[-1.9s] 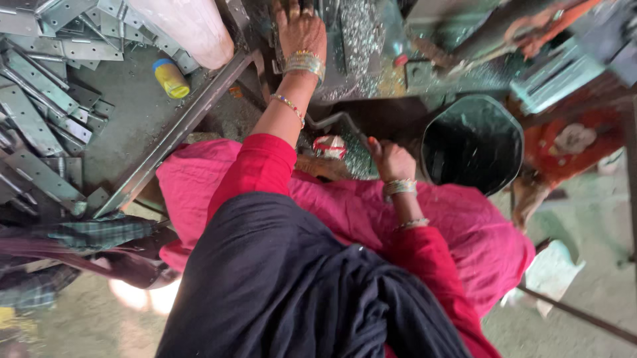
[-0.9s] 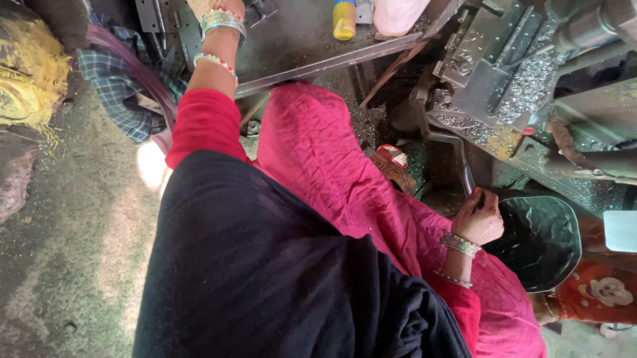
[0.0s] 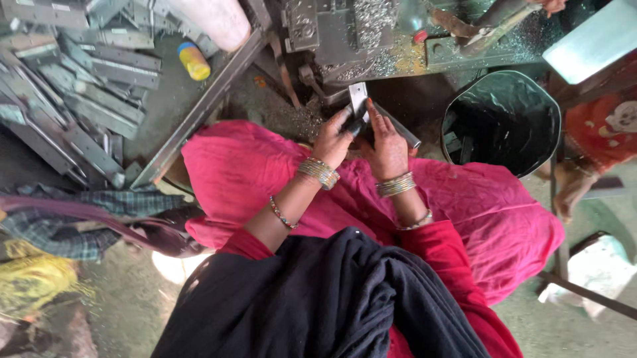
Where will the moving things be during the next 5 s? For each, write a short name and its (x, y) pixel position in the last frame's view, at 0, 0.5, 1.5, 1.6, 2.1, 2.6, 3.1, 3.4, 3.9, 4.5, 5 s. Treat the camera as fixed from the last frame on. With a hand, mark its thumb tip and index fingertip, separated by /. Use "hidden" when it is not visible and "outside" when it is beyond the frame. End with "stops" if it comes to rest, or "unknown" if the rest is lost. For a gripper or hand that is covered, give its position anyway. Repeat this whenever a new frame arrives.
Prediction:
bent metal lever handle: (394, 124) (381, 127) (388, 124) (388, 121) (385, 118) (385, 123) (390, 110) (385, 108) (387, 101) (388, 116) (388, 97)
steel hinge: (358, 103) (341, 92) (349, 34) (349, 33) (349, 32) (348, 32) (350, 18) (345, 17) (352, 7) outside (350, 45)
left hand: (354, 129)/(355, 107) (325, 102)/(329, 88) (347, 63)/(343, 49) (347, 63)/(344, 54) (349, 56)/(346, 51) (352, 54)/(346, 55) (352, 53)/(345, 55) (353, 52)/(347, 54) (347, 41)/(345, 44) (346, 12)/(344, 13) (351, 77)/(345, 61)
right hand: (358, 144)/(371, 100) (388, 140)/(400, 111) (383, 139)/(402, 143) (383, 134)/(404, 136) (384, 130)/(406, 132) (383, 131)/(406, 133) (385, 121)/(412, 125) (383, 125)/(408, 128) (384, 120)/(410, 125) (383, 126)/(408, 130) (397, 73)/(416, 80)

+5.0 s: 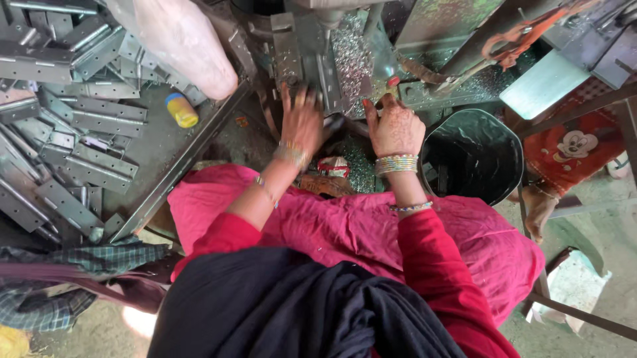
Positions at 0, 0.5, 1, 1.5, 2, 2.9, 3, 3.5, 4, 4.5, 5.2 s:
bent metal lever handle: (360, 127) (359, 129) (352, 128) (355, 128) (352, 129) (355, 149) (351, 141) (354, 134) (357, 133) (357, 132) (359, 152)
steel hinge: (320, 82) (320, 64) (319, 75) (318, 60) (314, 49) hidden hidden hidden hidden hidden hidden
steel hinge: hidden hidden hidden hidden hidden hidden hidden (79, 160) (123, 145) (312, 83) (317, 80)
left hand: (324, 110)/(318, 96) (327, 76)/(315, 63) (321, 94)/(316, 79) (319, 86)/(314, 85) (317, 81)/(315, 73) (301, 67)/(299, 54) (292, 74)/(294, 58) (114, 163)/(70, 164) (132, 159)/(105, 148) (318, 104)/(311, 89) (318, 104)/(315, 95)
right hand: (365, 105)/(384, 110) (363, 105)/(380, 117) (360, 120)/(381, 129) (366, 132)/(384, 144) (364, 133)/(382, 147) (362, 155)/(378, 166) (360, 150)/(378, 151) (362, 119)/(375, 125) (364, 122)/(380, 124) (363, 128)/(379, 130) (358, 160)/(379, 163)

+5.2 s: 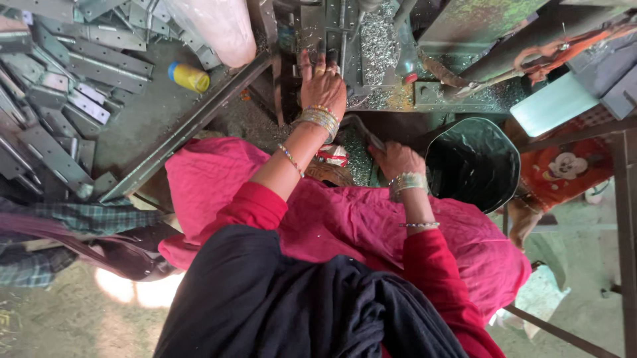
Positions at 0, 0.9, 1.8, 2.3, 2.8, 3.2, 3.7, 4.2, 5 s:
bent metal lever handle: (370, 137) (365, 136) (380, 121) (384, 124) (375, 119) (366, 136) (364, 134) (363, 130) (366, 120)
steel hinge: (339, 55) (336, 26) (343, 75) (351, 38) (341, 62) (341, 55) (338, 47) (339, 27) (197, 61)
left hand: (338, 81)/(334, 71) (337, 50)/(334, 45) (339, 107)/(336, 87) (358, 64)/(356, 51) (336, 85)/(335, 73) (334, 82)/(334, 68) (329, 76)/(325, 66) (329, 52)/(328, 48) (212, 81)/(203, 62)
right hand: (369, 146)/(389, 151) (362, 143)/(379, 151) (390, 86)/(404, 93) (405, 84)/(403, 95) (388, 93)/(399, 107) (378, 140)/(389, 155) (371, 147)/(382, 159) (367, 141)/(377, 155) (375, 121)/(391, 111)

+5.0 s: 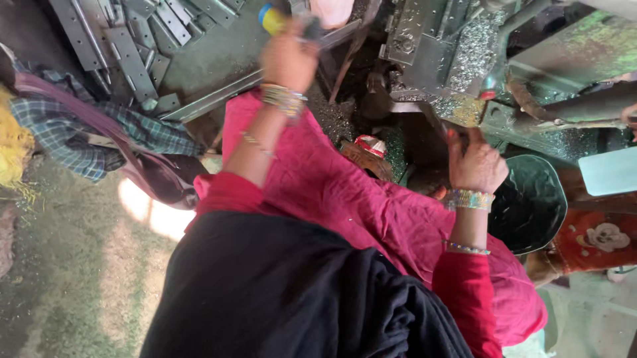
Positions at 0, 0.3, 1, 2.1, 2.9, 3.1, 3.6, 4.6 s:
bent metal lever handle: (441, 131) (438, 130) (448, 128) (434, 148) (434, 141) (429, 143) (429, 141) (431, 146)
steel hinge: hidden hidden (232, 16) (442, 57) (441, 47) (436, 51) (436, 46) (442, 37)
left hand: (309, 46)/(308, 24) (234, 20)/(230, 8) (236, 32)/(232, 1) (431, 81)/(428, 70) (428, 77)/(418, 77) (429, 74)/(422, 72) (430, 72)/(422, 69) (430, 53)/(424, 51)
right hand: (451, 136)/(470, 131) (455, 126)/(473, 134) (465, 124)/(483, 135) (431, 164)/(441, 176) (446, 145)/(450, 166) (441, 144)/(446, 167) (440, 149)/(446, 169) (441, 154)/(446, 174)

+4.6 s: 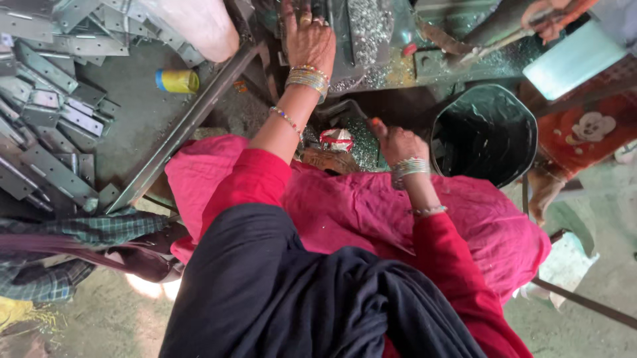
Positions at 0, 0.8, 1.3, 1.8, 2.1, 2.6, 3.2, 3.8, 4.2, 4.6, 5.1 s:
bent metal lever handle: (365, 118) (369, 111) (360, 97) (368, 113) (369, 101) (372, 101) (367, 99) (363, 118) (361, 103) (362, 115) (362, 114)
steel hinge: (328, 10) (327, 28) (326, 39) (333, 22) (334, 55) (340, 20) (335, 38) (328, 26) (330, 15) (330, 5) hidden
right hand: (376, 123)/(391, 137) (377, 111)/(393, 123) (359, 82)/(387, 100) (377, 129)/(392, 145) (378, 69)/(394, 85) (384, 57)/(401, 74) (379, 82)/(400, 100) (372, 117)/(390, 134) (373, 108)/(390, 123) (372, 115)/(388, 130) (371, 113)/(388, 132)

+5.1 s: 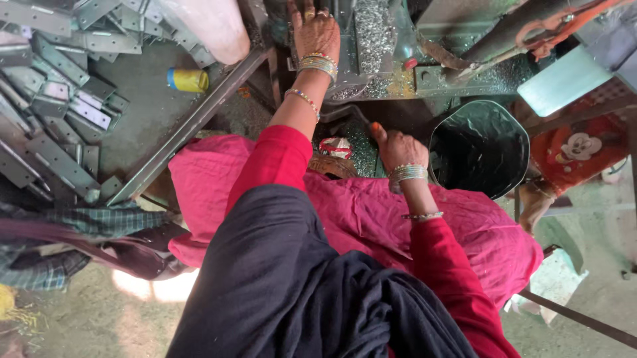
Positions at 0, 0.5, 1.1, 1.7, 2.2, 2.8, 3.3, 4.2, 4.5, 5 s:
bent metal lever handle: (365, 121) (365, 129) (373, 144) (382, 148) (377, 142) (379, 146) (375, 141) (378, 138) (374, 124) (378, 125)
steel hinge: hidden hidden (18, 173) (123, 101) (340, 65) (344, 51) (338, 41) (339, 33) (339, 33) (338, 21)
left hand: (325, 18)/(324, 16) (319, 28)/(320, 12) (48, 182)/(26, 184) (113, 118)/(102, 110) (338, 88)/(337, 69) (342, 75)/(337, 63) (339, 69)/(333, 66) (340, 70)/(334, 74) (341, 66)/(336, 65) (332, 46)/(332, 44)
right hand: (375, 121)/(390, 139) (373, 141)/(387, 154) (396, 151)/(399, 154) (394, 152)/(399, 151) (390, 157)/(399, 151) (379, 157)/(399, 163) (376, 152)/(399, 157) (374, 151)/(397, 157) (377, 145)/(401, 145) (376, 143)/(400, 145)

